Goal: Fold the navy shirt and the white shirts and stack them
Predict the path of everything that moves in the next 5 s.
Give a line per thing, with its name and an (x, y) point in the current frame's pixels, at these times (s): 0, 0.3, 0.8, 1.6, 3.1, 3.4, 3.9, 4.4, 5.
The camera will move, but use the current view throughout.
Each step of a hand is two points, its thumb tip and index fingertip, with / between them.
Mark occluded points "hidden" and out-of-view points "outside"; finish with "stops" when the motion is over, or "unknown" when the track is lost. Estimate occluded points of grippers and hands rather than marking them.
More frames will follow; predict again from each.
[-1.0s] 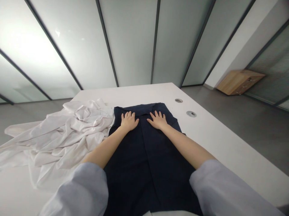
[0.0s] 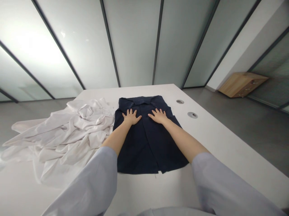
navy shirt: (147, 133) (145, 129) (147, 129) (146, 130) (146, 124) (147, 125) (147, 123) (147, 122) (146, 118)
left hand: (141, 116)/(136, 110) (140, 114)/(135, 109) (138, 123)/(135, 117) (135, 134)/(132, 126) (140, 138)/(137, 135) (140, 137)/(138, 132) (144, 148)/(139, 129) (139, 135)/(139, 136) (141, 138)/(138, 135)
right hand: (148, 114)/(152, 111) (149, 112)/(151, 108) (153, 121)/(155, 115) (158, 129)/(160, 122) (156, 133)/(157, 133) (155, 134)/(155, 131) (153, 136)/(153, 127) (151, 143)/(149, 134) (163, 126)/(162, 125)

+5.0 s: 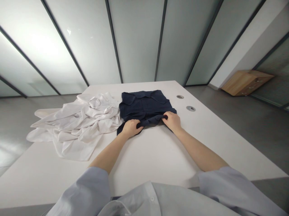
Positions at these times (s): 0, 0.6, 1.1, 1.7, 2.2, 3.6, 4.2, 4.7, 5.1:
navy shirt: (147, 110) (146, 108) (148, 114) (149, 112) (148, 115) (148, 122) (150, 123) (149, 122) (149, 120)
left hand: (142, 127)/(140, 125) (127, 123)/(129, 120) (126, 125)/(128, 125) (129, 94)/(127, 89) (138, 118)/(135, 112) (132, 104)/(130, 105) (130, 106)/(129, 105) (122, 107)/(123, 106) (136, 112)/(134, 109)
right hand: (163, 117)/(162, 117) (172, 117)/(168, 114) (182, 113)/(178, 113) (168, 91)/(171, 88) (159, 115)/(160, 110) (163, 103)/(163, 104) (173, 108)/(172, 109) (176, 106)/(174, 104) (159, 110)/(159, 106)

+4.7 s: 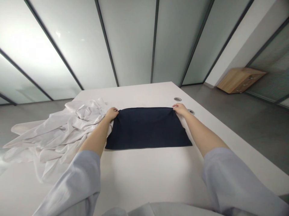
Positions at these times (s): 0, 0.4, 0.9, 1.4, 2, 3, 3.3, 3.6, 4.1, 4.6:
navy shirt: (147, 128) (146, 127) (146, 125) (146, 122) (146, 115) (146, 126) (146, 125) (146, 128) stops
left hand: (117, 113)/(118, 112) (132, 119)/(130, 115) (134, 118)/(127, 114) (143, 135)/(138, 124) (144, 125)/(139, 118) (131, 116)/(127, 114) (129, 118)/(128, 117) (129, 120)/(129, 119) (131, 118)/(128, 109) (131, 121)/(131, 115)
right hand: (174, 109)/(172, 107) (156, 115)/(157, 110) (149, 119)/(152, 113) (149, 116)/(152, 108) (147, 122)/(150, 118) (164, 114)/(164, 114) (163, 116)/(166, 120) (163, 117)/(163, 119) (161, 118)/(158, 114) (162, 119)/(158, 113)

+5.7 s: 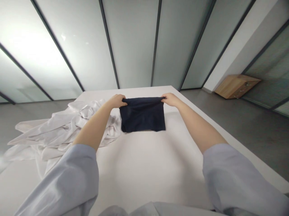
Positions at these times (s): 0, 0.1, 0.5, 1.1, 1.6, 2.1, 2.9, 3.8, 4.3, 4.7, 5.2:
navy shirt: (143, 114) (142, 103) (142, 115) (142, 116) (142, 117) (142, 118) (142, 121) (141, 122) (142, 128) (143, 125) (180, 109)
left hand: (126, 104)/(125, 102) (125, 95)/(124, 92) (125, 124)/(128, 120) (125, 126)/(128, 122) (126, 122)/(126, 120) (126, 125)/(128, 120) (124, 120)/(122, 120) (139, 120)/(134, 115) (125, 117)/(122, 112) (125, 117)/(123, 113) (125, 118)/(123, 114)
right hand: (162, 101)/(159, 101) (162, 92)/(159, 91) (163, 120)/(159, 119) (161, 122)/(157, 121) (159, 125)/(157, 120) (162, 123)/(156, 120) (160, 118)/(163, 123) (145, 119)/(144, 115) (148, 131)/(150, 124) (145, 133)/(144, 124) (176, 113)/(180, 111)

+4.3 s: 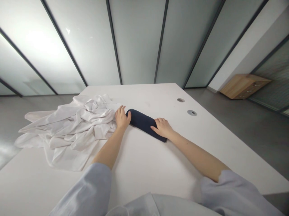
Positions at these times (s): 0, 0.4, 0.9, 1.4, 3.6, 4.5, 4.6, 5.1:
navy shirt: (144, 123) (146, 120) (183, 106) (193, 108) stops
white shirt: (96, 110) (96, 110) (96, 110) (96, 110) hidden (146, 113) (146, 113) (149, 113)
left hand: (128, 112)/(125, 107) (128, 112)/(126, 108) (128, 113)/(126, 110) (129, 115)/(129, 113) unknown
right hand: (151, 127)/(153, 120) (147, 129)/(146, 120) (179, 110)/(183, 108) (182, 110)/(181, 103) (159, 117)/(158, 115) (159, 116)/(158, 113) (156, 119)/(155, 115) (161, 115)/(164, 112)

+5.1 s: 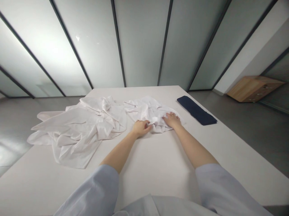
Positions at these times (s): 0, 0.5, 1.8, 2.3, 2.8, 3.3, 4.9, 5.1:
white shirt: (151, 115) (150, 120) (150, 125) (151, 125) (154, 131) (152, 130) (150, 136) (149, 138)
left hand: (150, 126)/(150, 123) (142, 123)/(141, 120) (144, 122)/(137, 122) (143, 125)/(139, 119) (142, 121)/(140, 118) (136, 104)/(137, 103) (139, 102)/(136, 97) (142, 115)/(142, 108)
right hand: (163, 117)/(166, 114) (153, 131)/(155, 130) (155, 127)/(161, 130) (162, 122)/(163, 116) (165, 121)/(167, 121) (164, 119)/(163, 117) (154, 102)/(156, 95) (153, 112)/(152, 104)

